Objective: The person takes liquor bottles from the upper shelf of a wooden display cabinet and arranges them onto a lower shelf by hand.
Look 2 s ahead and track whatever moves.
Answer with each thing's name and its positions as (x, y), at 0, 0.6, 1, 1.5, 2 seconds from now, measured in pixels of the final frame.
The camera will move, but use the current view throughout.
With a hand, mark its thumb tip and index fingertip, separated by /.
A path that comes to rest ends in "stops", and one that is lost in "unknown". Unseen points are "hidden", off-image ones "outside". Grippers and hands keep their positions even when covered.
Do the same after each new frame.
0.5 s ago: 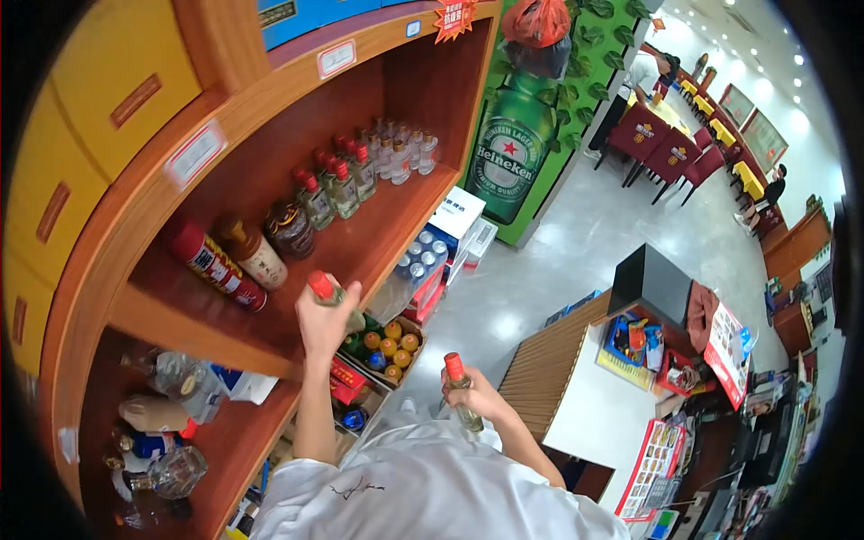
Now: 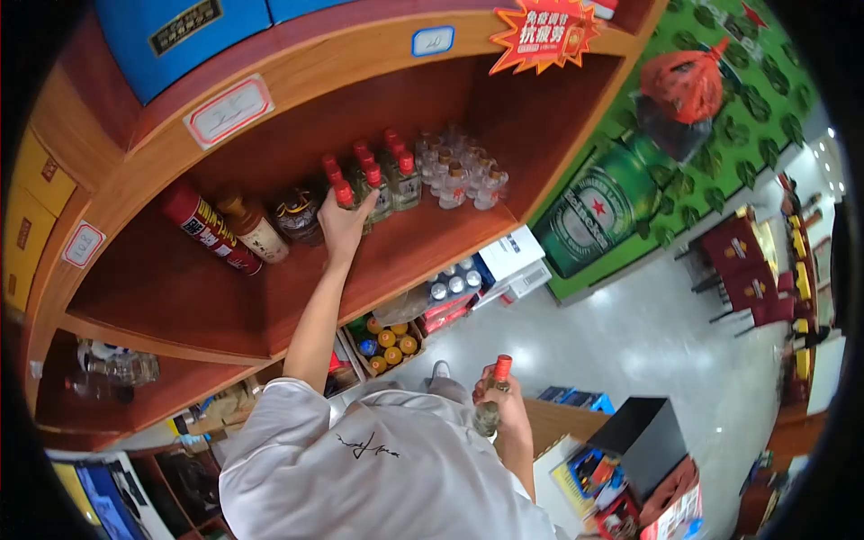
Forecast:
clear liquor bottle with red cap: (493, 398) (501, 321) (445, 246) (419, 213) (418, 223)
left hand: (375, 194)/(355, 188) (359, 239)/(335, 227) (354, 234)/(336, 228) (351, 228)/(333, 223) (350, 244)/(337, 237)
right hand: (482, 397)/(485, 376) (491, 320)/(489, 302) (423, 235)/(439, 226) (393, 215)/(418, 197) (404, 243)/(431, 213)

